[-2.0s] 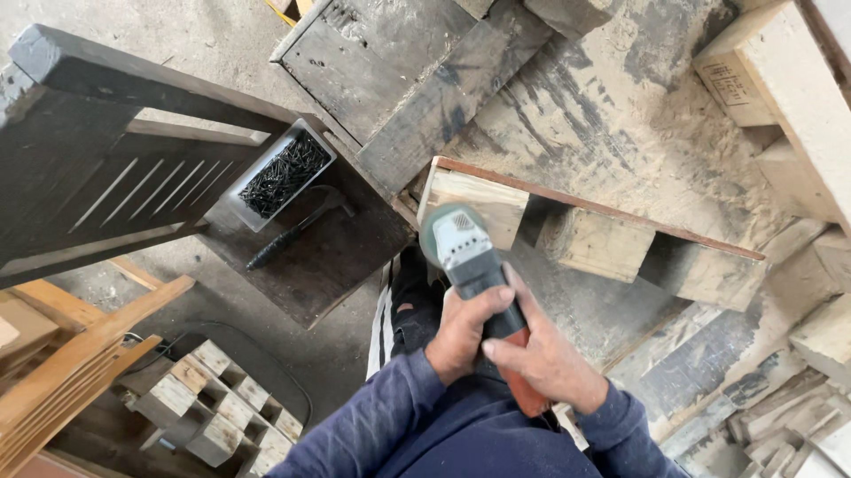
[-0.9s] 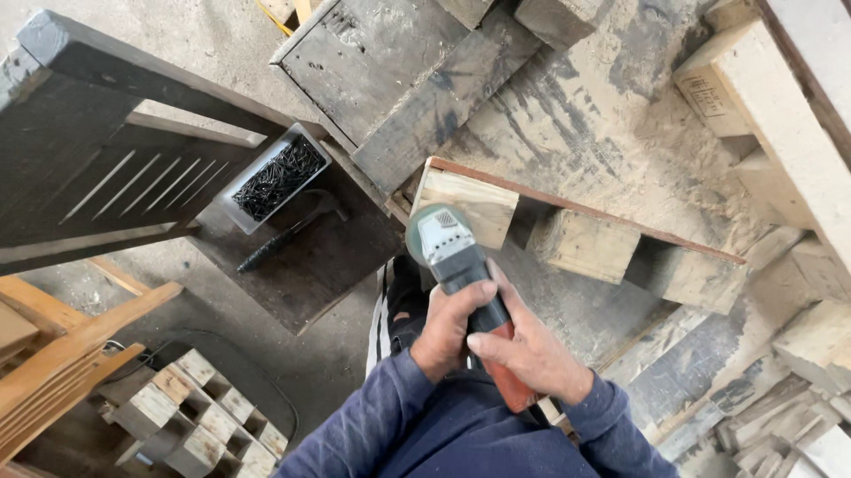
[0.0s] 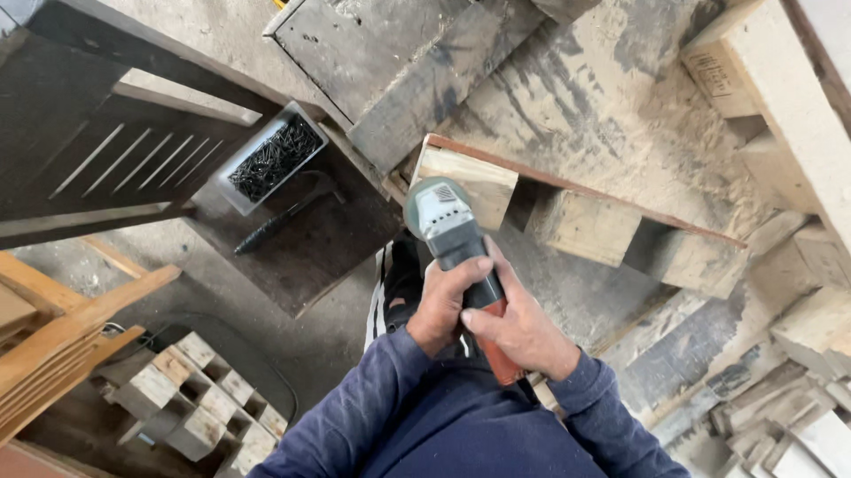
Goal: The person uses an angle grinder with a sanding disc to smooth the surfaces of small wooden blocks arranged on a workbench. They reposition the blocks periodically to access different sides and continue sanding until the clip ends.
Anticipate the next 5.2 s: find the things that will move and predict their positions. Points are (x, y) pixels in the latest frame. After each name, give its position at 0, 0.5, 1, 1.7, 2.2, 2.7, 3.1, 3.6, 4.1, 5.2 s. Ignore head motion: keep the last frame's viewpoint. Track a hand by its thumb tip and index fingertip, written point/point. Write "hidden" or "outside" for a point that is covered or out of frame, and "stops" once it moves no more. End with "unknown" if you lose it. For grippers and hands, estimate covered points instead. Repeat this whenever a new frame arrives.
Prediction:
angle grinder with sanding disc: (467, 266) (487, 284) (517, 302) (470, 306) (523, 316) (487, 284) (468, 266) (505, 285) (539, 299) (505, 266)
left hand: (482, 277)/(489, 269) (506, 289)/(508, 278) (539, 313)/(539, 302) (488, 315)/(489, 298) (545, 329)/(544, 312) (503, 287)/(507, 273) (483, 271)/(490, 259) (526, 293)/(528, 281) (558, 312)/(560, 301) (523, 270)/(527, 261)
right hand: (474, 328)/(486, 251) (489, 338)/(507, 264) (513, 357)/(538, 285) (471, 361)/(493, 284) (512, 366)/(544, 299) (482, 340)/(510, 262) (465, 323)/(494, 249) (498, 336)/(533, 270) (522, 352)/(564, 296) (496, 316)/(532, 250)

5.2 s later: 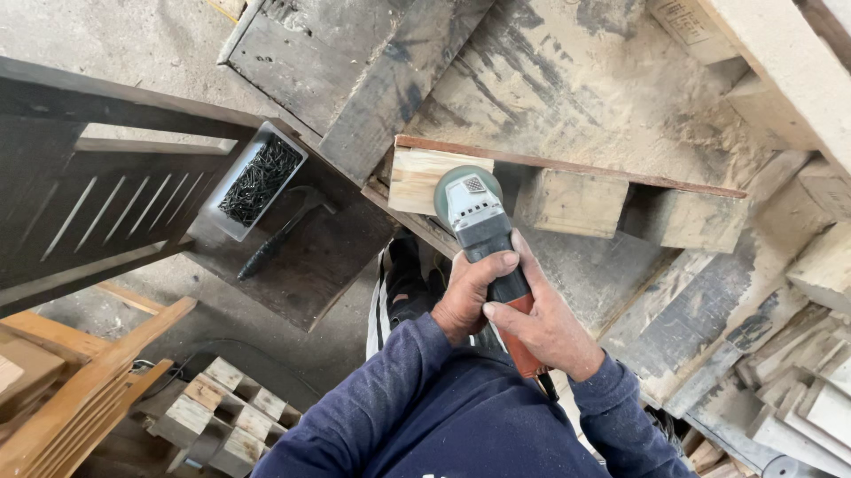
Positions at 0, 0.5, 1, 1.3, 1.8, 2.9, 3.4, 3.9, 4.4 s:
angle grinder with sanding disc: (489, 255) (514, 261) (453, 238) (459, 234) (500, 244) (496, 249) (463, 234) (531, 246) (451, 288)
left hand: (508, 256)/(512, 245) (537, 265)/(540, 256) (468, 239)/(480, 234) (475, 233)/(490, 230) (520, 245)/(523, 239) (515, 247)/(519, 241) (475, 228)/(490, 229) (554, 249)/(556, 244) (471, 291)/(477, 279)
right hand: (488, 308)/(515, 233) (509, 313)/(540, 244) (457, 300)/(479, 224) (457, 288)/(483, 208) (499, 297)/(524, 224) (491, 303)/(521, 226) (466, 292)/(486, 215) (521, 304)/(559, 229) (462, 351)/(474, 265)

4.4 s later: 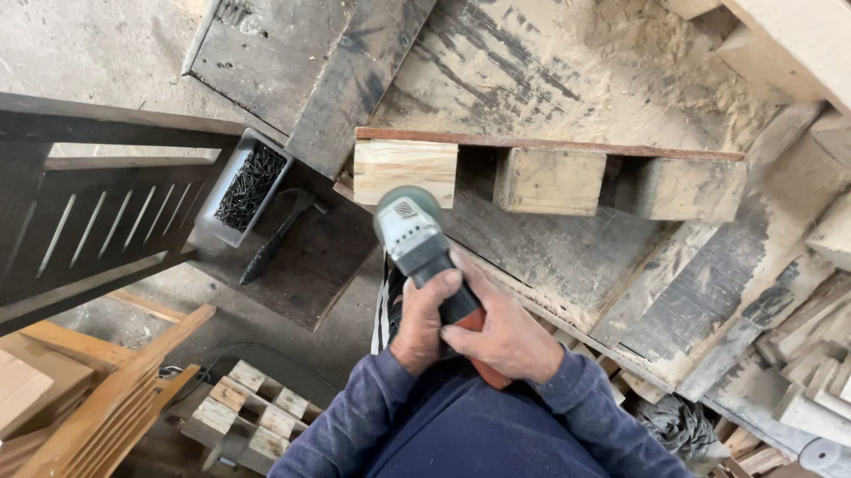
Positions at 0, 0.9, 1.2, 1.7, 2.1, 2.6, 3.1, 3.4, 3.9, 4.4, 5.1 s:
angle grinder with sanding disc: (433, 274) (495, 275) (524, 276) (436, 246) (451, 248) (485, 262) (465, 239) (437, 259) (504, 271) (538, 257) (544, 243)
left hand: (451, 274)/(461, 262) (517, 279)/(518, 263) (545, 286)/(547, 269) (455, 245)/(462, 238) (468, 247)/(474, 240) (506, 257)/(511, 244) (484, 240)/(491, 233) (456, 253)/(466, 243) (523, 279)/(526, 266) (557, 255)/(560, 249) (571, 244)/(574, 240)
right hand: (449, 336)/(456, 248) (498, 329)/(519, 252) (520, 335)/(552, 260) (442, 305)/(462, 222) (455, 301)/(473, 223) (482, 310)/(510, 241) (463, 292)/(489, 226) (435, 306)/(462, 231) (498, 332)/(530, 254) (536, 309)/(562, 235) (534, 290)/(559, 234)

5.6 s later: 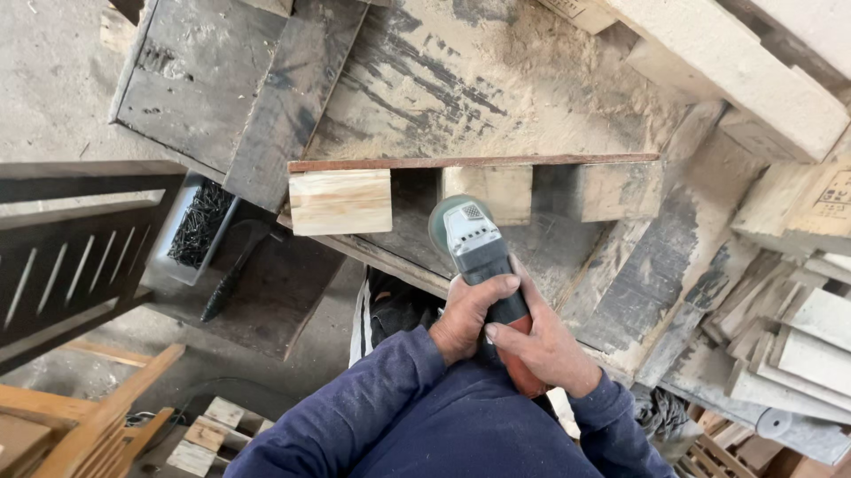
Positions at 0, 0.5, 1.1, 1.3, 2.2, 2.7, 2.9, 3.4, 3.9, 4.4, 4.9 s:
angle grinder with sanding disc: (488, 278) (509, 269) (521, 242) (542, 236) (512, 247) (561, 245) (571, 248) (548, 252) (527, 258) (561, 255) (564, 252)
left hand: (510, 281)/(512, 271) (528, 264)/(530, 252) (540, 241)/(541, 230) (563, 239)/(563, 230) (533, 251)/(536, 240) (582, 250)/(580, 240) (594, 253)/(592, 243) (569, 259)/(567, 249) (548, 264)/(548, 252) (583, 260)/(580, 249) (586, 261)/(583, 252)
right hand: (488, 327)/(504, 258) (508, 311)/(524, 236) (521, 291)/(539, 218) (541, 286)/(564, 215) (520, 304)/(533, 222) (559, 298)/(581, 223) (568, 298)/(594, 227) (548, 303)/(571, 233) (530, 314)/(551, 237) (557, 305)/(586, 235) (558, 302)/(585, 240)

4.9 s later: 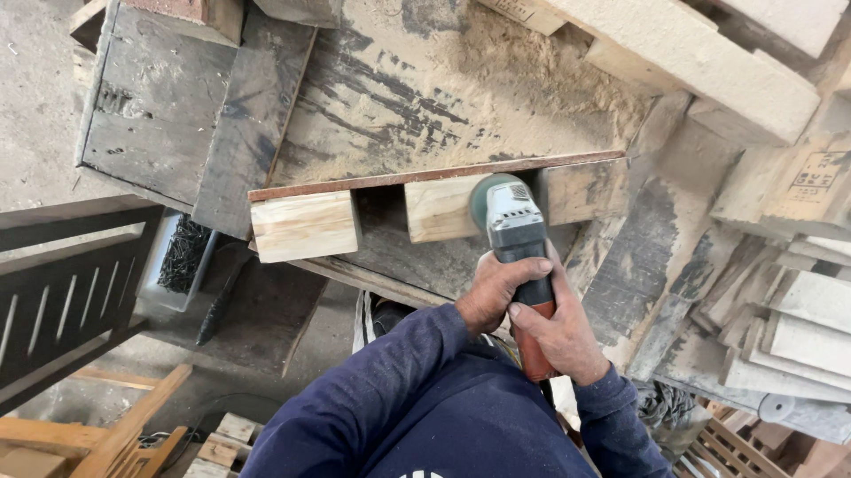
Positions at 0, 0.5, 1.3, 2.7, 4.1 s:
angle grinder with sanding disc: (521, 258) (455, 290) (446, 277) (489, 309) (448, 302)
left hand: (541, 266)/(543, 256) (475, 295)/(477, 282) (464, 282)/(466, 269) (509, 315)/(509, 295) (468, 308)/(472, 293)
right hand: (514, 309)/(542, 243) (456, 341)/(475, 271) (445, 329)/(464, 255) (489, 357)/(509, 285) (451, 357)/(470, 283)

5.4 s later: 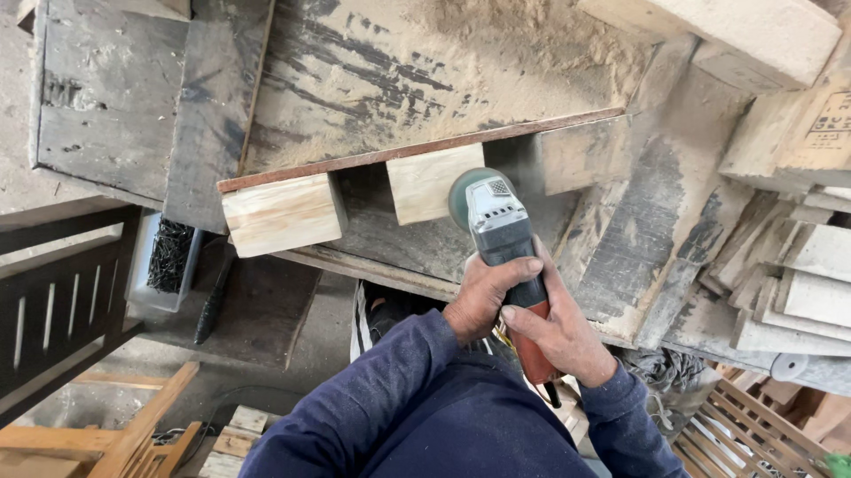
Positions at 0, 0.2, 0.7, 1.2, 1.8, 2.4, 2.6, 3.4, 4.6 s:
angle grinder with sanding disc: (511, 262) (509, 286) (522, 262) (504, 247) (478, 264) (462, 240) (459, 258) (491, 223) (446, 235)
left hand: (531, 271)/(532, 260) (535, 282)/(535, 266) (549, 270)/(548, 256) (528, 261)/(531, 249) (503, 263)/(507, 247) (482, 240)/(489, 231) (482, 260)/(486, 247) (514, 227)/(515, 220) (468, 232)/(468, 222)
right hand: (512, 315)/(534, 250) (508, 326)/(530, 259) (522, 316)/(545, 247) (510, 308)/(529, 231) (481, 315)/(497, 229) (466, 296)/(486, 218) (463, 312)/(484, 232) (490, 274)/(512, 205) (452, 286)/(465, 206)

